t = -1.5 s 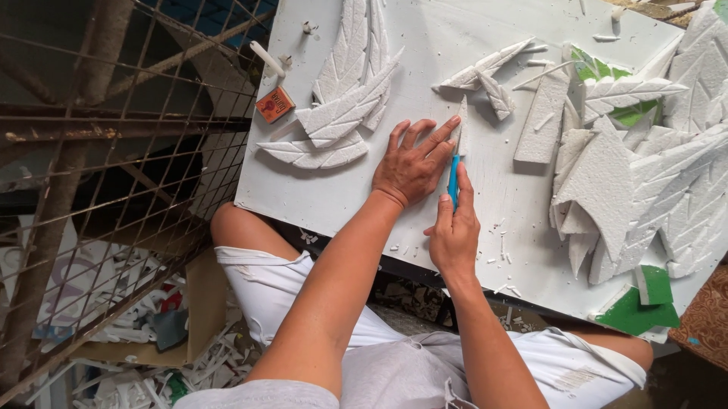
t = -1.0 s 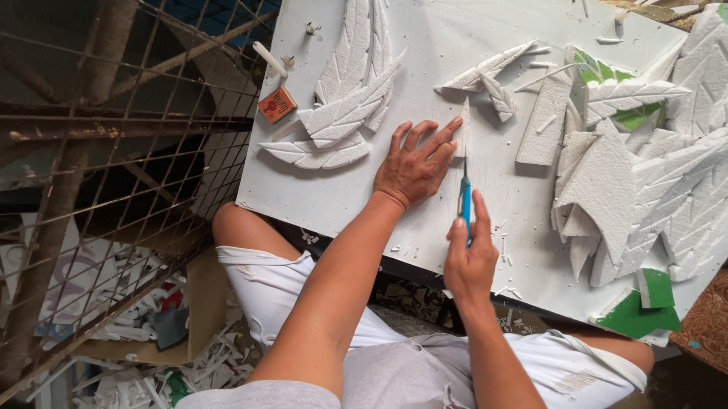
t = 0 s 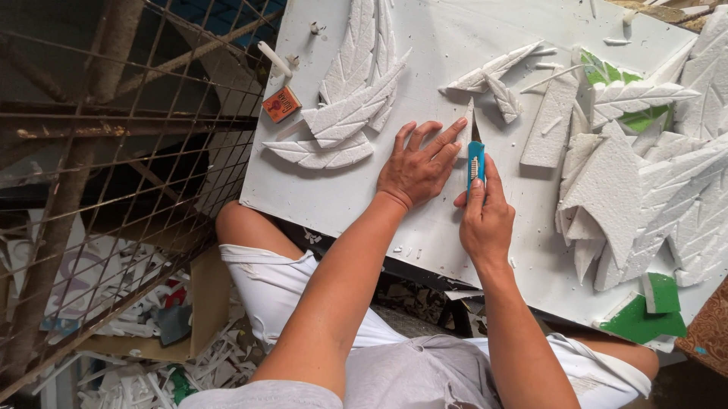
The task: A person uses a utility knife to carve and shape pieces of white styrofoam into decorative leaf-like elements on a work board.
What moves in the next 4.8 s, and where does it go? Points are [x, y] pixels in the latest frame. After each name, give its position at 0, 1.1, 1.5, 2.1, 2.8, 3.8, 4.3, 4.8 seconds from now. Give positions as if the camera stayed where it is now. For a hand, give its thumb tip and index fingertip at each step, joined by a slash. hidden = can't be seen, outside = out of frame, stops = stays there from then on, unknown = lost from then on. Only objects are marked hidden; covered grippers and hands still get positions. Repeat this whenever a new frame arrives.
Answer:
blue utility knife: [477, 159] [478, 154] [476, 152] [504, 132] [512, 61] [471, 163] [498, 147] [472, 83]
right hand: [482, 182]/[486, 156] [486, 176]/[487, 153] [482, 171]/[482, 148] [480, 153]/[501, 142] [506, 98]/[518, 82] [470, 181]/[465, 174] [492, 170]/[489, 160] [464, 109]/[487, 98]

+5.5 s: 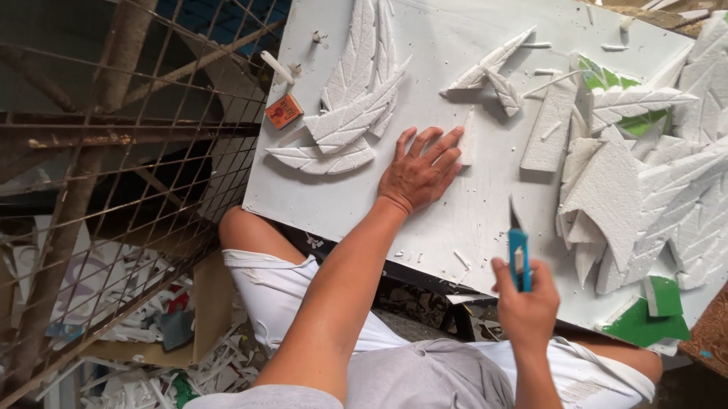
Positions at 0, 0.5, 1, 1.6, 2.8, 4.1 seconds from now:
blue utility knife: [519, 249] [505, 162] [490, 174] [482, 174] stops
left hand: [456, 165]/[455, 153] [452, 168]/[463, 145] [455, 164]/[466, 139] [454, 164]/[470, 137] stops
right hand: [494, 263]/[502, 277] [478, 183]/[491, 176] [487, 200]/[503, 169] [482, 206]/[491, 173] [483, 207]/[488, 171] [488, 199]/[492, 167]

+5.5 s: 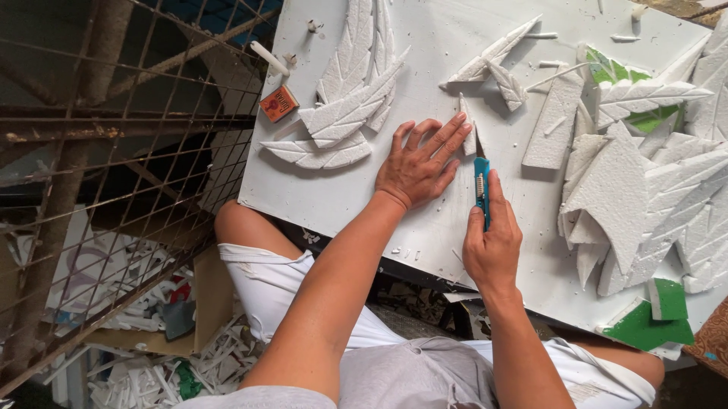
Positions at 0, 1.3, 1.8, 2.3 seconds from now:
blue utility knife: [481, 177] [477, 99] [510, 196] [482, 107]
left hand: [454, 160]/[470, 126] [455, 161]/[457, 140] [455, 161]/[454, 145] [457, 161]/[447, 151]
right hand: [482, 210]/[493, 171] [472, 125]/[484, 94] [492, 216]/[515, 197] [469, 132]/[487, 111]

